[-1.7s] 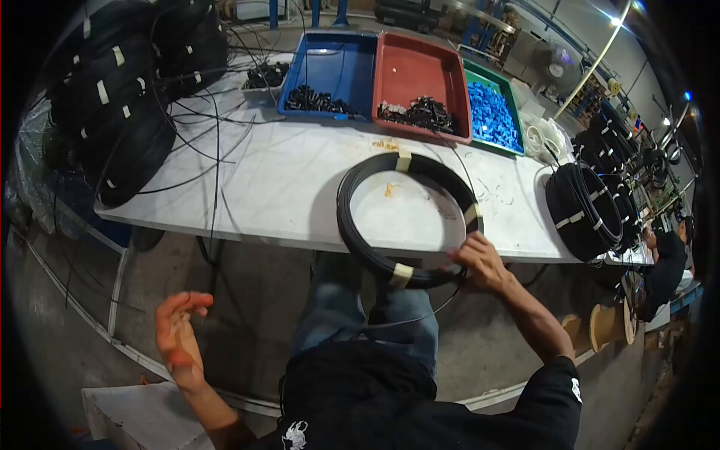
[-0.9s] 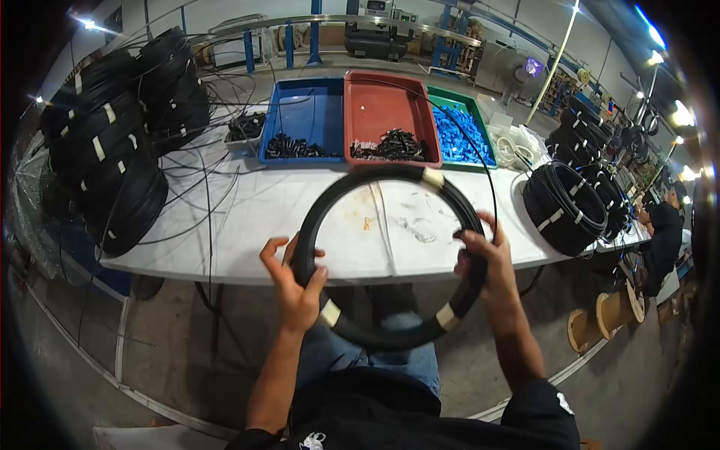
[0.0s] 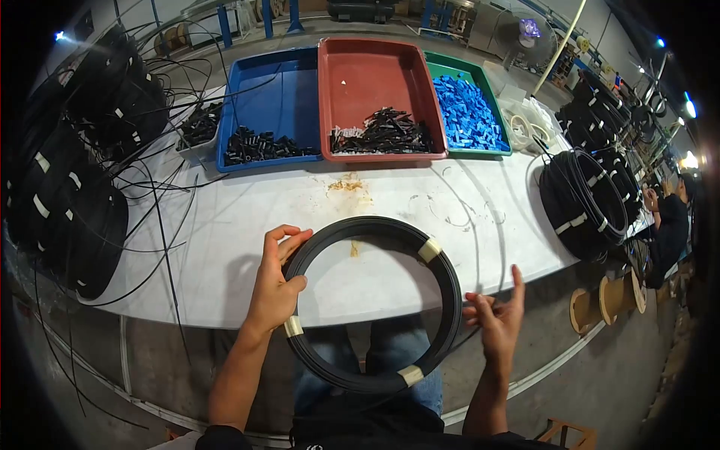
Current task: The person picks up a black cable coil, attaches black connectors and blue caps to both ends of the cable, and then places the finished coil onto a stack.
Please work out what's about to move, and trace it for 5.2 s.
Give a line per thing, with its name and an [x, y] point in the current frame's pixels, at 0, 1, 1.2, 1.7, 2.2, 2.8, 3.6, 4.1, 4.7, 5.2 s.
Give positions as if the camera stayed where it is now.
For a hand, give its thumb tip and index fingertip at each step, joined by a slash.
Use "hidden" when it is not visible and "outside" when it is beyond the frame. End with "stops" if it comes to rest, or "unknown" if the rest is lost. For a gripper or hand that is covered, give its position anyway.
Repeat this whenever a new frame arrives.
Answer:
black cable coil with tape bands: [372, 304] [367, 296] [367, 294] [359, 289] [363, 271] [374, 276] [369, 272] [372, 273] [374, 263] [377, 256]
small black connector boot: hidden hidden hidden hidden hidden hidden hidden [272, 118] [307, 107] [331, 115]
left hand: [302, 281]/[297, 231] [316, 251]/[343, 221] [300, 288]/[323, 279] [338, 373]/[344, 346] [322, 321]/[317, 292] [273, 132]/[286, 126] [250, 114]/[260, 106] [267, 123]/[270, 115] [305, 111]/[291, 81] [327, 116]/[310, 81]
right hand: [475, 298]/[514, 268] [411, 131]/[412, 127] [383, 116]/[382, 111] [341, 173]/[329, 165] [362, 185]/[347, 179] [359, 159]/[340, 151] [370, 155]/[362, 148] [378, 154]/[373, 149] [387, 136]/[379, 127] [401, 129]/[393, 119]

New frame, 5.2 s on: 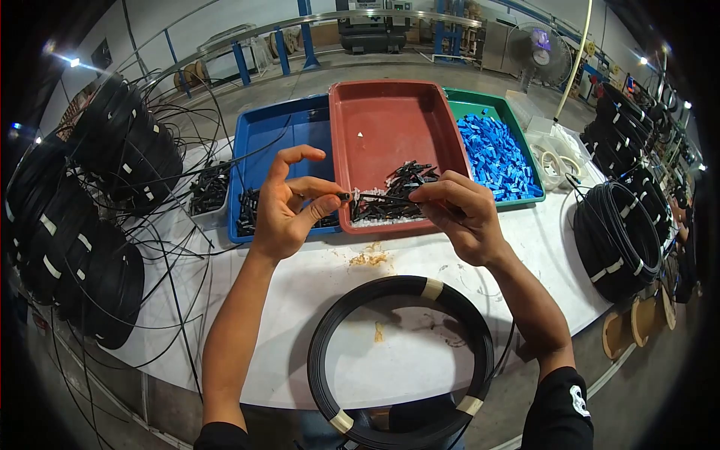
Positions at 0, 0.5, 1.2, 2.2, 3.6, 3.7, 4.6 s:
black cable coil with tape bands: [401, 361] [399, 361] [401, 362] [428, 361] [410, 364] stops
small black connector boot: [344, 197] [350, 205] [391, 233] hidden hidden hidden hidden
black connector body: hidden hidden hidden hidden [402, 188] [403, 188] [387, 184]
left hand: [339, 200]/[316, 154] [343, 207]/[322, 162] [375, 233]/[384, 191] [366, 199]/[375, 186] [404, 199]/[398, 177] [407, 201]/[405, 174] [395, 209]/[390, 169]
right hand: [428, 209]/[417, 198] [423, 214]/[413, 204] [398, 244]/[392, 229] [470, 167]/[467, 153] [432, 204]/[427, 180] [432, 205]/[428, 180] [427, 221]/[419, 213]

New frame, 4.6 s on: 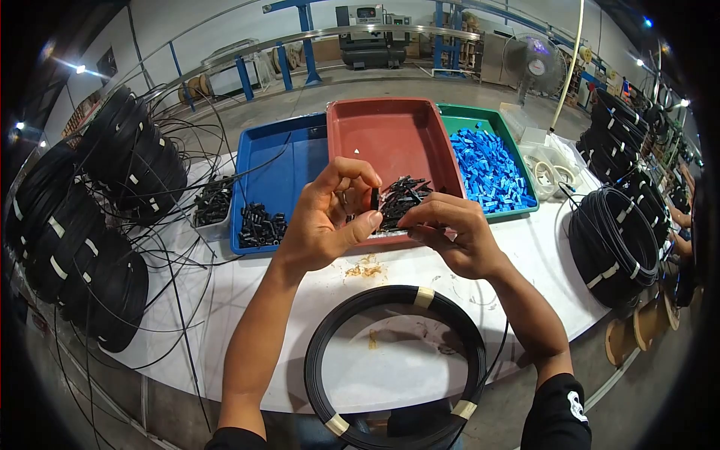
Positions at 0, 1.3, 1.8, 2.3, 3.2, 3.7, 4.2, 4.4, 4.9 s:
black connector body: [375, 198] [372, 188] [388, 275] [405, 272] [416, 183] [387, 200] [391, 206] [395, 205] [399, 208]
left hand: [381, 220]/[375, 184] [382, 210]/[365, 172] [355, 203]/[354, 197] [397, 279]/[398, 266] [403, 195]/[408, 171] [378, 211]/[364, 202] [389, 212]/[376, 191] [387, 211]/[378, 184] [389, 212]/[389, 196]
right hand: [413, 231]/[405, 224] [413, 238]/[399, 230] [418, 219]/[410, 212] [433, 199]/[432, 186] [459, 198]/[452, 190] [423, 223]/[417, 216] [417, 227]/[406, 215] [416, 223]/[407, 216] [419, 230]/[405, 219]

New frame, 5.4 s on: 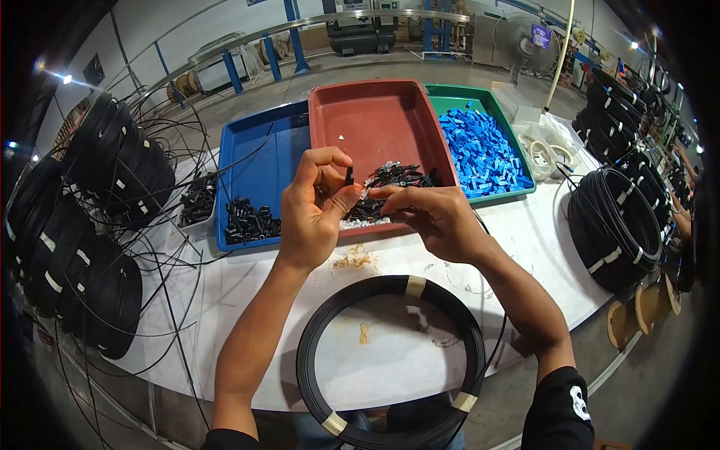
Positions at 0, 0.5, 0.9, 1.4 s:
black connector body: [349, 175] [353, 176] [363, 190] [370, 205]
left hand: [364, 185]/[348, 164] [359, 184]/[337, 163] [359, 201]/[357, 186] [368, 215]/[368, 196]
right hand: [403, 216]/[386, 208] [401, 213]/[387, 205] [408, 211]/[401, 203] [406, 215]/[400, 204]

